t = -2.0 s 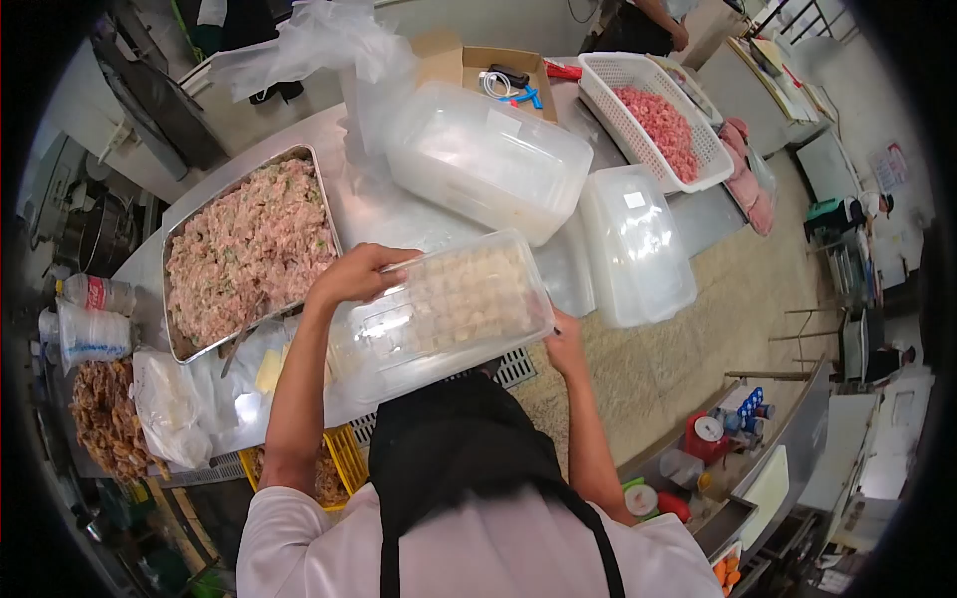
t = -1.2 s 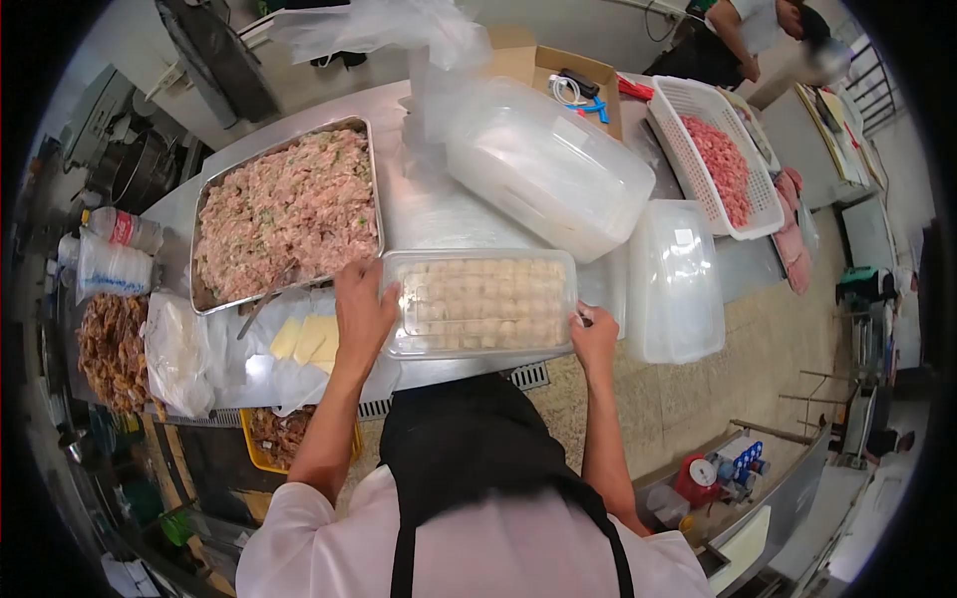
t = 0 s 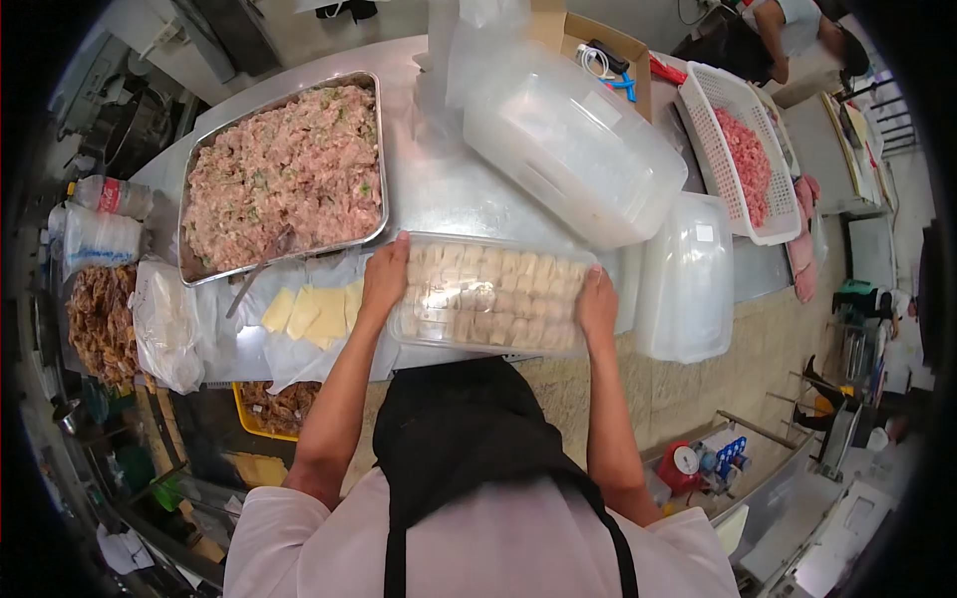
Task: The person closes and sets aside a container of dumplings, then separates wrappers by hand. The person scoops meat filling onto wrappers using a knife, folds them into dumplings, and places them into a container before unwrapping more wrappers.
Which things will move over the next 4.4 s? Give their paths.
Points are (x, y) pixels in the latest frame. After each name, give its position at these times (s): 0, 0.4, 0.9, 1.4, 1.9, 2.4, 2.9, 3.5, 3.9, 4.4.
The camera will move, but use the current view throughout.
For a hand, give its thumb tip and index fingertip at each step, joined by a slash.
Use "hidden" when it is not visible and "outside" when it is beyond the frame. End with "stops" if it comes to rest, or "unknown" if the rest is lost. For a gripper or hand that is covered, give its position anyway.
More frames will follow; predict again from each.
empty clear plastic container: (579, 142) (579, 142) (579, 142) (580, 135) (622, 121) (550, 278) (507, 281) stops
thin clear plastic liner sheet: hidden hidden hidden hidden hidden hidden hidden (200, 338) (207, 318) (205, 323)
left hand: (403, 233)/(402, 263) (401, 245)/(403, 266) (402, 252)/(403, 273) (391, 277)/(389, 279) (374, 297)/(371, 291) (333, 301)/(365, 284) (402, 282)/(401, 259) (186, 355)/(186, 351) (225, 316)/(220, 316) (188, 317)/(185, 318)
right hand: (600, 265)/(590, 273) (605, 275)/(594, 282) (606, 282)/(598, 291) (656, 205)/(672, 213) (713, 184)/(729, 194) (670, 318)/(670, 322) (593, 308)/(596, 297) (429, 304)/(428, 294) (217, 351)/(210, 339) (219, 321)/(232, 299)

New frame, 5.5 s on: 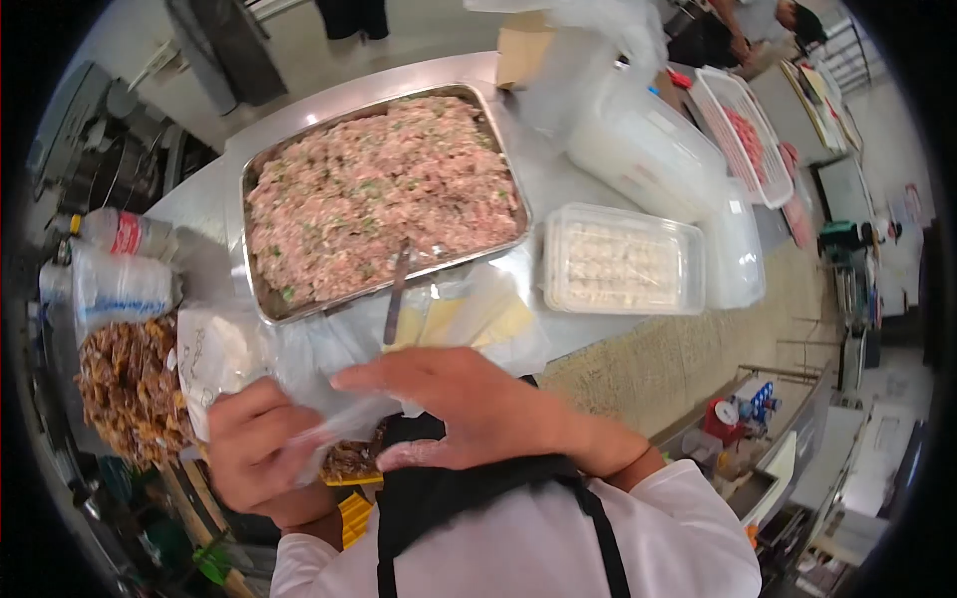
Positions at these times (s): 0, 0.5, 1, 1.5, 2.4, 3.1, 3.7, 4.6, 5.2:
thin clear plastic liner sheet: (326, 396) (549, 336) (620, 285) (616, 285) (617, 271) (604, 264) (615, 264) (611, 251) (611, 251)
left hand: (311, 446)/(310, 428) (482, 293)/(464, 290) (541, 247)/(524, 267) (659, 274)/(639, 253) (531, 232)/(536, 238) (576, 236)/(564, 242) (592, 272)/(600, 240) (249, 261)/(259, 272) (240, 250)/(250, 259)
right hand: (384, 449)/(344, 376) (632, 373)/(641, 360) (710, 274)/(702, 288) (637, 300)/(634, 272) (712, 264)/(708, 267) (642, 279)/(642, 267) (649, 301)/(651, 241) (503, 138)/(502, 167) (503, 139)/(505, 171)

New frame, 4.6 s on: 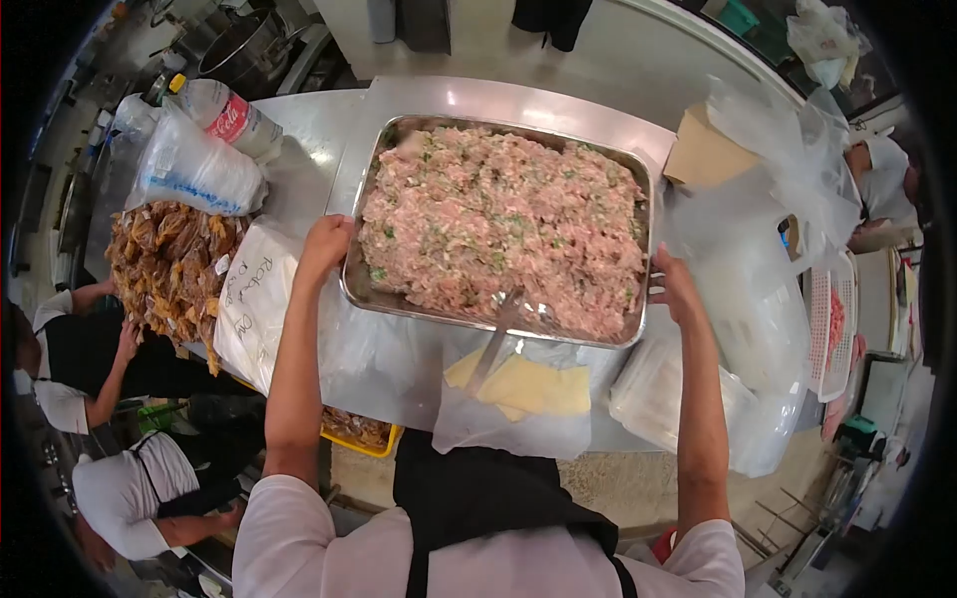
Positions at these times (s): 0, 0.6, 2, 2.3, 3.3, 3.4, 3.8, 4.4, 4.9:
clear container of dumplings: (665, 398) (665, 398) (687, 396) (690, 377) stops
empty clear plastic container: (673, 395) (673, 395) (691, 394) (696, 375) stops
stack of clear plastic containers: (748, 292) (748, 292) (748, 292) (748, 292) (759, 320) (760, 320) (761, 321) (751, 298) (754, 302)
translucent plastic sleeve bag: (770, 179) (770, 179) (770, 179) (770, 179) (770, 179) (789, 230) (802, 229) (778, 203) (801, 247)
left hand: (354, 221)/(360, 237) (350, 205)/(355, 220) (698, 358)/(672, 330) (706, 324)/(676, 290) (754, 262)/(744, 205) (771, 242)/(769, 183) (790, 238)/(791, 204) (757, 201)/(746, 161) (737, 193)/(719, 144)
right hand: (657, 243)/(639, 264) (657, 244)/(641, 272) (755, 437)/(734, 431) (781, 418)/(762, 412) (784, 388)/(787, 371) (784, 388)/(787, 371) (781, 389)/(783, 373) (779, 364)/(773, 354) (780, 439)/(795, 445)

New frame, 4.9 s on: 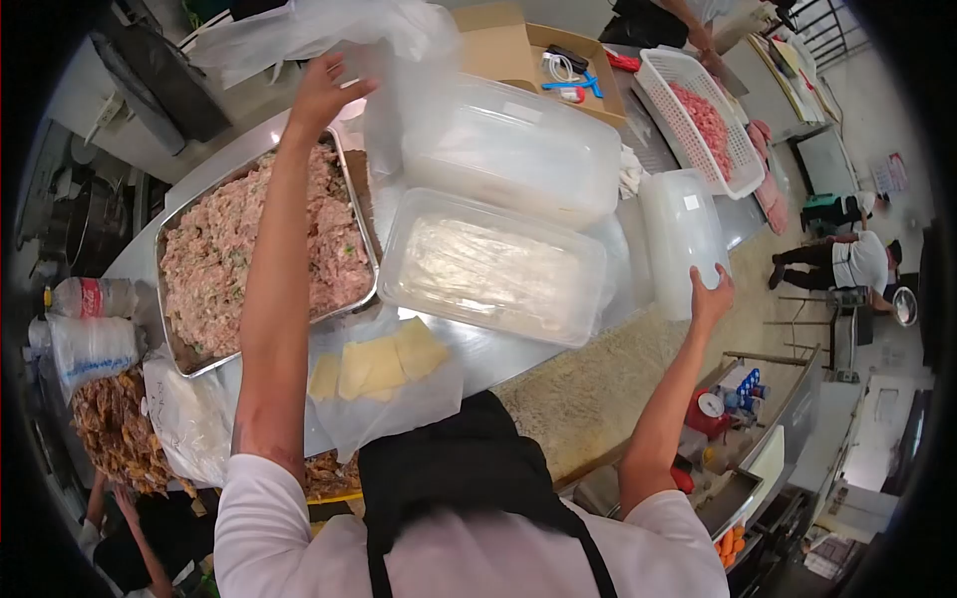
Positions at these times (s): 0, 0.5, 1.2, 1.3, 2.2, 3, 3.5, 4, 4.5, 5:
translucent plastic tub with white label: (685, 242) (685, 243) (655, 266) (649, 260) (651, 250) stops
left hand: (374, 79)/(342, 55) (346, 216)/(320, 165) (364, 285)/(342, 232) (377, 296)/(362, 244) (433, 297)/(426, 294) (386, 278)/(374, 267) (360, 295)/(387, 290) (384, 300)/(393, 284) (396, 297)/(397, 283) (414, 316)/(406, 297)
right hand: (696, 268)/(724, 264) (707, 292)/(722, 291) (654, 332)/(649, 322) (650, 326)/(647, 316) (501, 299)/(489, 280) (555, 318)/(563, 297) (582, 330)/(574, 318) (587, 317)/(583, 306) (580, 321)/(580, 312) (590, 306)/(590, 302)

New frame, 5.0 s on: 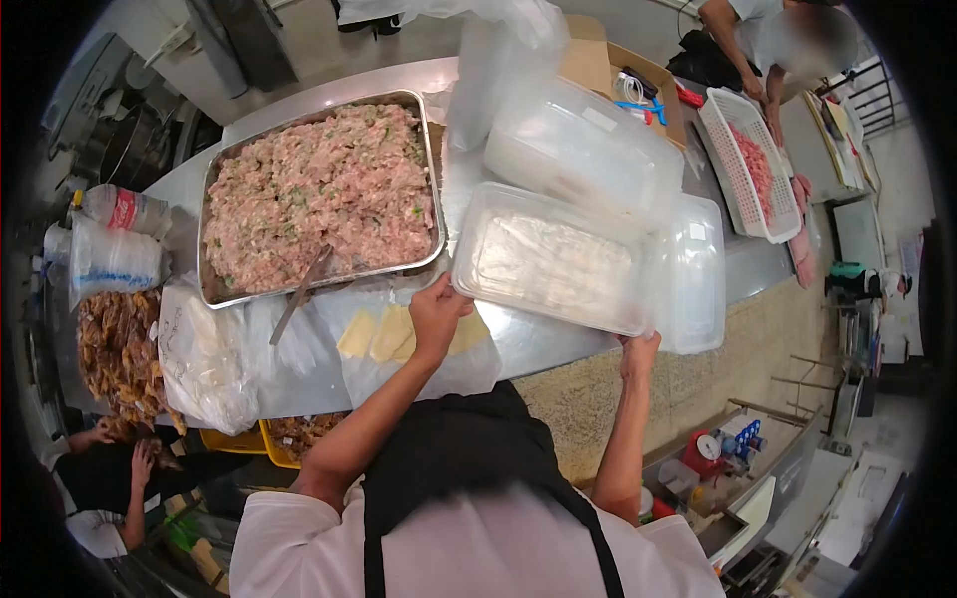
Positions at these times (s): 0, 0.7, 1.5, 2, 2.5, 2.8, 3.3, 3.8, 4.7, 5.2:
flat metal knife: (299, 298) (299, 298) (299, 298) (299, 298) (299, 298) (299, 298) (299, 298) (299, 298) (292, 272) (278, 271)
yellow dumpling wrapper: hidden hidden hidden hidden hidden hidden hidden (400, 341) (389, 339) (475, 334)
pile of yellow dumpling wrappers: (395, 333) (395, 333) (395, 333) (395, 333) (369, 341) (378, 339) (397, 346) (386, 336) (400, 336) (400, 336)
left hand: (468, 287)/(463, 269) (460, 293)/(461, 293) (464, 305)/(465, 306) (395, 331)/(401, 308) (255, 353)/(254, 348) (342, 369)/(344, 363) (372, 356)/(373, 331) (342, 356)/(345, 335) (268, 291)/(275, 280) (244, 296)/(253, 276)
right hand: (630, 314)/(630, 311) (628, 317)/(636, 309) (629, 319)/(635, 312) (501, 369)/(501, 362) (391, 338)/(385, 337) (403, 352)/(392, 338) (412, 333)/(400, 320) (403, 316)/(400, 297) (401, 331)/(403, 335) (484, 305)/(471, 307)

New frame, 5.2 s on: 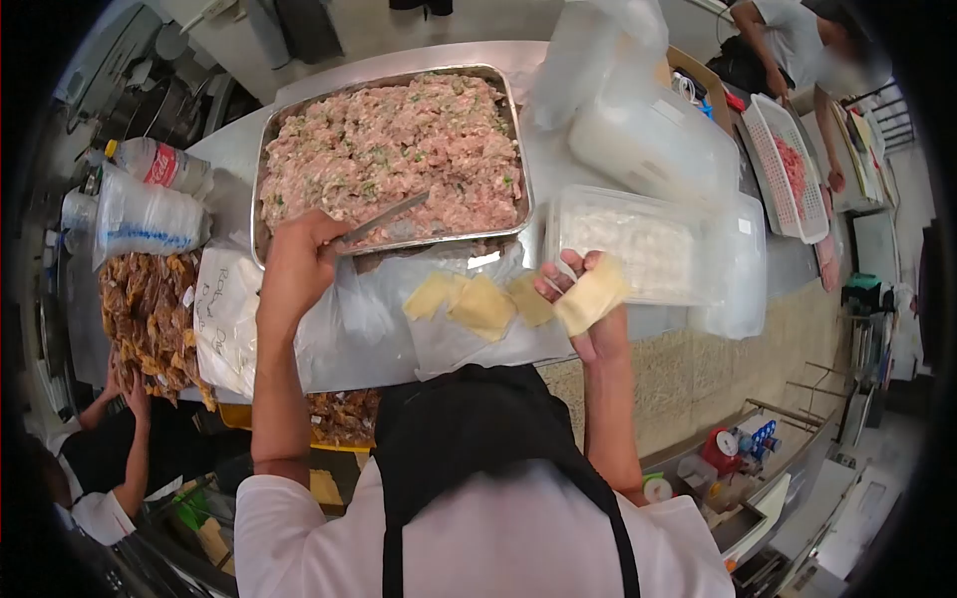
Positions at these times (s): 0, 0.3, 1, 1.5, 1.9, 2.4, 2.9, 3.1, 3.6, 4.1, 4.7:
flat metal knife: (374, 223) (382, 229) (540, 258) (398, 198) (433, 222) (432, 227) (434, 230) (435, 227) (493, 242) (502, 249) (438, 243)
yellow dumpling wrapper: (591, 295) (592, 299) (530, 303) (574, 295) (584, 285) (571, 278) (563, 259) (543, 243) (528, 226) (545, 224) (668, 269)
left hand: (331, 248)/(343, 226) (351, 257)/(357, 236) (533, 305)/(512, 294) (380, 223)/(375, 204) (401, 223)/(404, 219) (405, 235)/(408, 233) (408, 235)/(420, 227) (412, 238)/(428, 230) (449, 275)/(462, 256) (458, 285)/(475, 266) (398, 290)/(411, 262)
right hand: (600, 267)/(588, 269) (599, 273)/(588, 273) (557, 277)/(514, 268) (614, 286)/(581, 252) (619, 274)/(588, 245) (597, 267)/(572, 243) (591, 249)/(563, 232) (572, 231)/(544, 216) (555, 213)/(525, 194) (564, 249)/(542, 210) (646, 238)/(631, 258)

